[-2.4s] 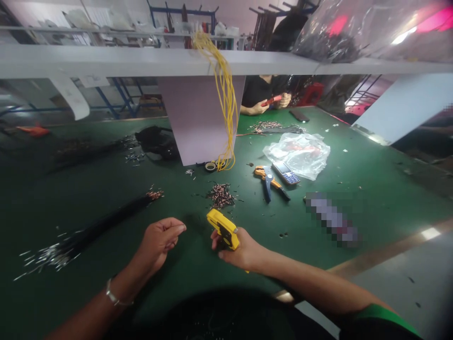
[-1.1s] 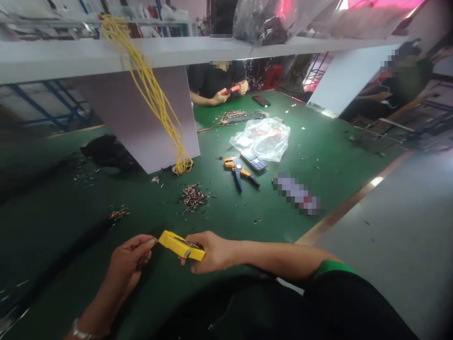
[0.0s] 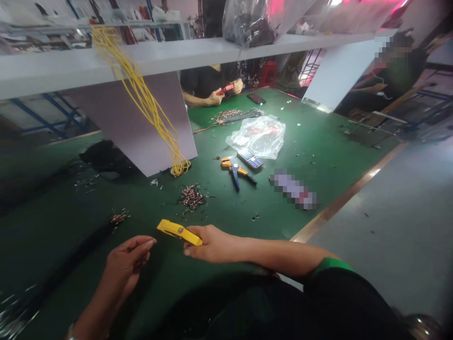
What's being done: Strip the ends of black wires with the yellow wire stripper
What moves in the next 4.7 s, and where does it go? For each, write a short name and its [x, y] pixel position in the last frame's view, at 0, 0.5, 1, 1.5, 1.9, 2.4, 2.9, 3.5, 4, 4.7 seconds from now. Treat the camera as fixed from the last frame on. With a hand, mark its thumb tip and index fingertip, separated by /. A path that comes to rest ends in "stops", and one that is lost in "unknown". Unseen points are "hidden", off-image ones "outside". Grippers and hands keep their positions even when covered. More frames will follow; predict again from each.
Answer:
yellow and black wire stripper: [184, 235] [188, 234] [194, 234] [190, 247] [187, 253] [190, 255] [192, 255] [198, 260] [195, 259] [190, 257]
thin black wire: [155, 242] [152, 240] [158, 246] [160, 250] [161, 254] [162, 255] [161, 257] stops
left hand: [158, 243]/[153, 239] [152, 245]/[146, 238] [156, 247]/[157, 249] [158, 253]/[163, 254] [159, 258]/[164, 258] [159, 262]/[163, 263] [159, 264]/[163, 262] [160, 265]/[163, 265] [158, 263]/[160, 267] [155, 257]/[157, 267]
right hand: [186, 255]/[184, 248] [199, 260]/[184, 250] [197, 261]/[180, 258] [195, 275]/[182, 277] [191, 282]/[184, 285] [189, 286]/[190, 286] [190, 287]/[194, 284] [190, 290]/[201, 283] [188, 289]/[199, 282] [193, 284]/[195, 277]

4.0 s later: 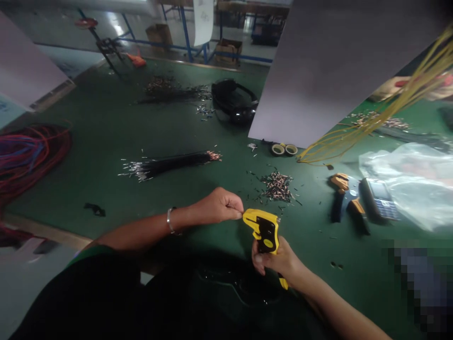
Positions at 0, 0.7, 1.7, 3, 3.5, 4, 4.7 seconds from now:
yellow and black wire stripper: [268, 240] [263, 234] [268, 226] [272, 223] [274, 225] [279, 233] [279, 240]
thin black wire: [242, 214] [241, 212] [240, 206] [238, 204] [241, 206] [244, 210] [245, 216]
left hand: [240, 216]/[239, 219] [242, 210]/[235, 216] [242, 205]/[238, 207] [238, 202]/[234, 203] [243, 206]/[239, 207] [245, 208]/[241, 211] [246, 215]/[243, 221]
right hand: [253, 258]/[259, 260] [257, 258]/[260, 254] [267, 257]/[270, 253] [272, 255]/[274, 253] [277, 260]/[277, 254] [284, 264]/[285, 262] [284, 272]/[276, 268]

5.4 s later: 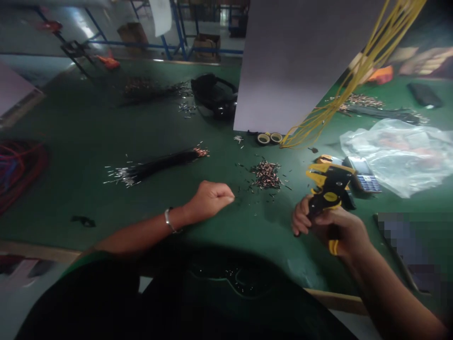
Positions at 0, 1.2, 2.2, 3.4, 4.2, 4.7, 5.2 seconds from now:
yellow and black wire stripper: [330, 195] [272, 195] [265, 201] [267, 202] [256, 208] [258, 213] [259, 216]
thin black wire: [234, 198] [238, 211] [240, 217] [229, 189] [232, 193] [232, 195] [230, 197]
left hand: [229, 196]/[229, 200] [235, 213]/[235, 215] [240, 218]/[240, 224] [227, 190]/[227, 194] [231, 195]/[232, 200] [227, 196]/[231, 200] [227, 200]/[231, 203]
right hand: [309, 228]/[302, 220] [250, 210]/[254, 203] [248, 216]/[249, 213] [255, 225]/[250, 214] [245, 232]/[240, 220] [249, 240]/[243, 231] [252, 245]/[244, 238]

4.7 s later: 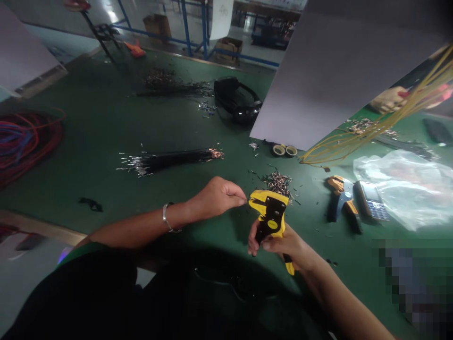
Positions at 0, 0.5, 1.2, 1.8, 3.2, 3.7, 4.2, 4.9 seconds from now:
right hand: [261, 248]/[254, 238] [265, 254]/[255, 246] [262, 250]/[260, 248] [254, 245]/[258, 245] [254, 243]/[261, 244] [256, 241]/[262, 242] [261, 248]/[266, 247] [259, 243]/[266, 245]

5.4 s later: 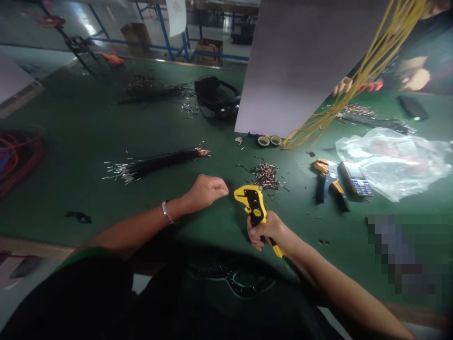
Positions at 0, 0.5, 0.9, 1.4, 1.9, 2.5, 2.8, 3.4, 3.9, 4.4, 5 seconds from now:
yellow and black wire stripper: [256, 211] [262, 209] [263, 210] [261, 209] [261, 211] [262, 207] [262, 208] [264, 207] [267, 207] [275, 206] [249, 221]
left hand: [229, 194]/[228, 198] [229, 194]/[228, 199] [228, 194]/[227, 198] [230, 195]/[228, 199] [229, 193]/[228, 197] [228, 193]/[227, 196] [228, 192]/[227, 196] [230, 194]/[229, 196] [232, 192]/[230, 194] [229, 189]/[227, 191] [222, 183]/[222, 190]
right hand: [252, 233]/[258, 234] [257, 233]/[261, 233] [258, 234]/[262, 234] [259, 233]/[261, 233] [262, 236]/[260, 232] [262, 235]/[259, 230] [262, 235]/[259, 230] [266, 235]/[262, 229] [270, 234]/[264, 229] [282, 230]/[276, 224] [258, 232]/[255, 223]

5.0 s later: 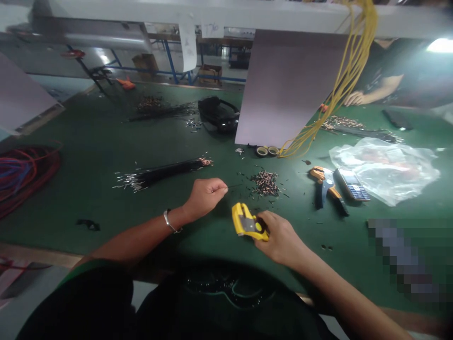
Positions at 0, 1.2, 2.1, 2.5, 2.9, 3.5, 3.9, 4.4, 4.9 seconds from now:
yellow and black wire stripper: [251, 226] [246, 236] stops
thin black wire: [228, 190] [234, 198] [244, 216] [245, 218] [245, 218] [243, 214] stops
left hand: [225, 189]/[225, 195] [232, 198]/[232, 204] [239, 215]/[238, 223] [238, 218]/[237, 227] [238, 222]/[238, 229] [237, 214]/[235, 224] [238, 214]/[237, 223] [238, 214]/[234, 224] [238, 214]/[231, 225]
right hand: [260, 236]/[257, 227] [251, 207]/[246, 200] [253, 213]/[254, 218] [254, 212]/[255, 219] [255, 212]/[257, 221] [252, 208]/[254, 214] stops

